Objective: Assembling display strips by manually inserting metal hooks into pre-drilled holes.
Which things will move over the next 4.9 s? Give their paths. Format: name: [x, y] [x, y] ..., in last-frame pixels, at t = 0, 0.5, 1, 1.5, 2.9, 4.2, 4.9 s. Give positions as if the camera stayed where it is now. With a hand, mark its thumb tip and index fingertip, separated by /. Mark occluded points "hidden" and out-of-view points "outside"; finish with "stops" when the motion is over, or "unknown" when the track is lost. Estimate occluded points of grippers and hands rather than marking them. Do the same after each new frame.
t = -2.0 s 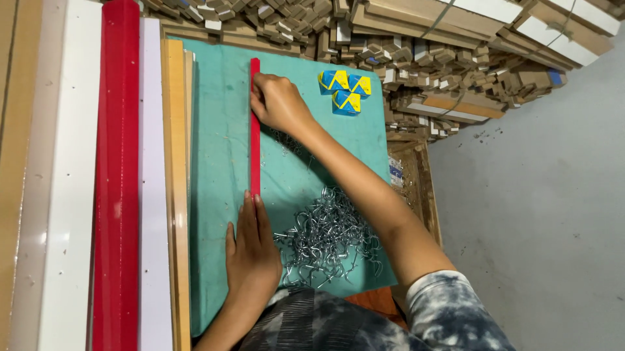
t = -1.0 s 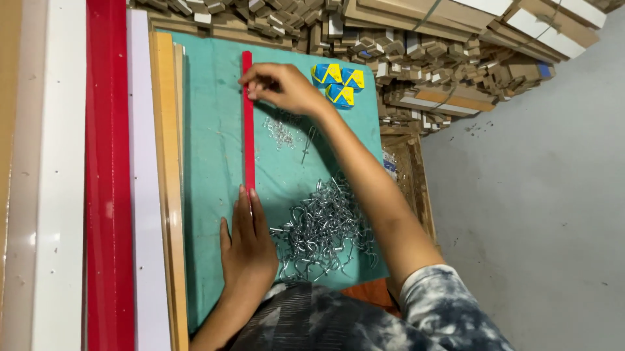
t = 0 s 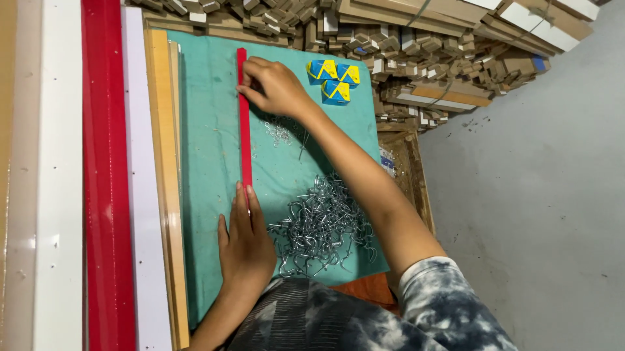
small screw eye: [239, 88] [241, 90] [243, 90] hidden [243, 59] stops
left hand: [254, 231]/[249, 190] [255, 229]/[249, 190] [256, 228]/[249, 191] [259, 231]/[251, 194] [272, 244]/[240, 201] [254, 248]/[242, 202] [256, 245]/[241, 202]
right hand: [237, 89]/[250, 87] [241, 89]/[239, 89] [243, 90]/[243, 87] [247, 87]/[246, 87] [257, 203]/[255, 199] [247, 212]/[251, 209] [245, 213]/[256, 216]

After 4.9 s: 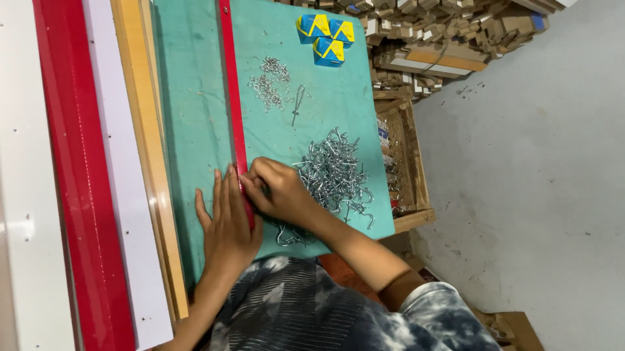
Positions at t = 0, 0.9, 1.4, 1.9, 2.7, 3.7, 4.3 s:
right hand: [240, 181]/[251, 185] [240, 183]/[252, 184] [239, 181]/[252, 182] [246, 185]/[238, 172] [246, 179]/[244, 175] [240, 177]/[254, 185] [246, 184]/[246, 177]

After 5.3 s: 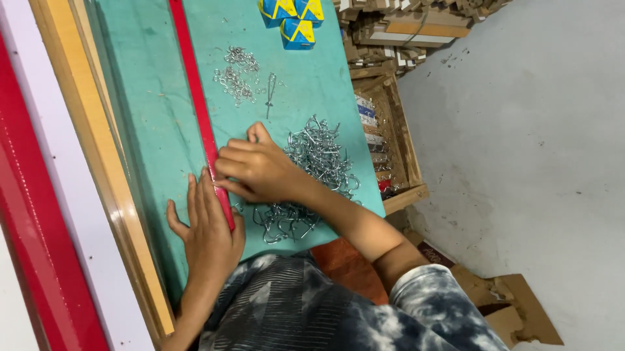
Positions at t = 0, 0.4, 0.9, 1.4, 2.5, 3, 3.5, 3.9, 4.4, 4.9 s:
narrow red display strip: [201, 111] [202, 114] [202, 114] [202, 117] [194, 128] stops
metal double hook: hidden hidden hidden hidden [255, 193] [248, 206] [235, 213] [226, 218] stops
left hand: [233, 212]/[206, 174] [231, 213]/[206, 173] [233, 220]/[207, 175] [231, 213]/[202, 175] [242, 221]/[197, 170] [238, 218]/[198, 171] [236, 223]/[196, 172] stops
right hand: [213, 183]/[219, 177] [221, 184]/[220, 178] [212, 184]/[225, 185] [212, 188]/[215, 182] [255, 204]/[248, 193] [240, 213]/[236, 208] [234, 219]/[224, 214] [243, 216]/[235, 196] [245, 200]/[246, 192] [278, 132]/[277, 130]

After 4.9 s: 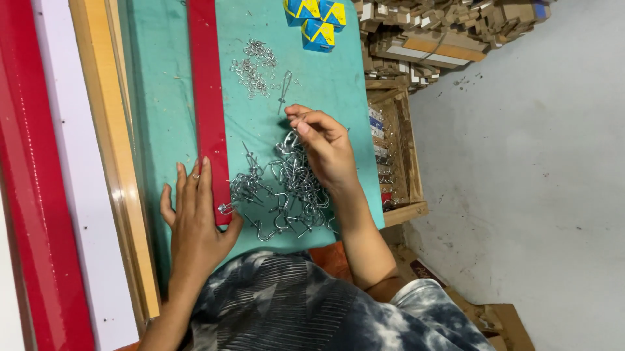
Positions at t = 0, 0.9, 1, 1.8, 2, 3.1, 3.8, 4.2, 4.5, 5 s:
metal double hook: [292, 137] [292, 130] [288, 126] [286, 126] [280, 128] [241, 139] [234, 143] [225, 143] stops
right hand: [291, 127]/[290, 125] [295, 145]/[294, 121] [295, 143]/[298, 128] [285, 127]/[283, 117] [262, 157]/[250, 147] [228, 147]/[229, 145] [225, 149]/[235, 150] [218, 152]/[213, 145] [217, 158]/[217, 143] [269, 182]/[260, 171]

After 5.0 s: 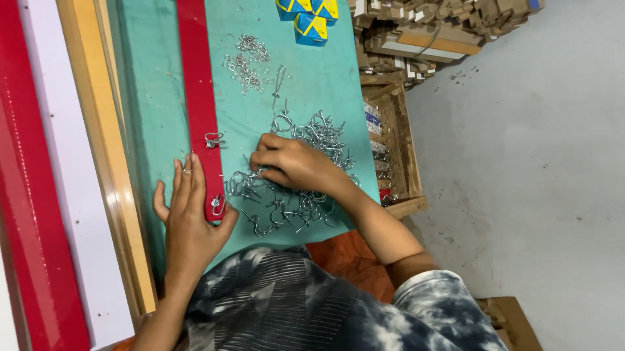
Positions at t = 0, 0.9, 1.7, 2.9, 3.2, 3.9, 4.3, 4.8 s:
narrow red display strip: [201, 105] [199, 101] [197, 98] [195, 92] [196, 91] [197, 95] stops
metal double hook: hidden [295, 137] [312, 141] [219, 63] [217, 62] [202, 72] stops
right hand: [261, 176]/[252, 166] [291, 141]/[293, 136] [304, 152]/[297, 140] [211, 72]/[217, 74] [208, 72]/[218, 75] [259, 111]/[261, 97] [259, 169]/[249, 158] [269, 163]/[259, 152]

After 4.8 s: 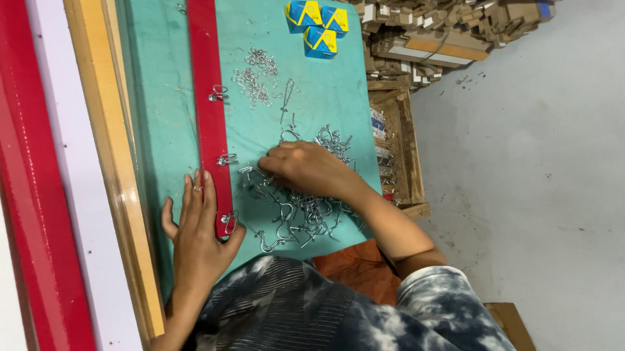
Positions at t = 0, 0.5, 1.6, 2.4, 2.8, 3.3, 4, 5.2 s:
narrow red display strip: [211, 116] [209, 110] [209, 121] [209, 121] [209, 121] [209, 121] [204, 104] [204, 99]
metal double hook: [267, 171] [279, 139] [293, 144] [311, 165] [311, 164] [276, 87] [217, 3] [206, 17]
tangled metal hook: hidden [258, 156] [262, 162] [258, 175] [226, 153] [264, 164] [242, 157] [244, 149]
left hand: [240, 224]/[208, 174] [240, 225]/[208, 174] [260, 238]/[193, 198] [243, 174]/[264, 174] [218, 161]/[226, 170] [252, 165]/[256, 170] [229, 163]/[233, 162] [234, 157]/[236, 153]
right hand: [276, 179]/[266, 168] [284, 145]/[288, 136] [301, 145]/[295, 128] [304, 180]/[301, 162] [318, 167]/[314, 175] [265, 103]/[260, 89] [208, 13]/[217, 22] [197, 28]/[220, 32]

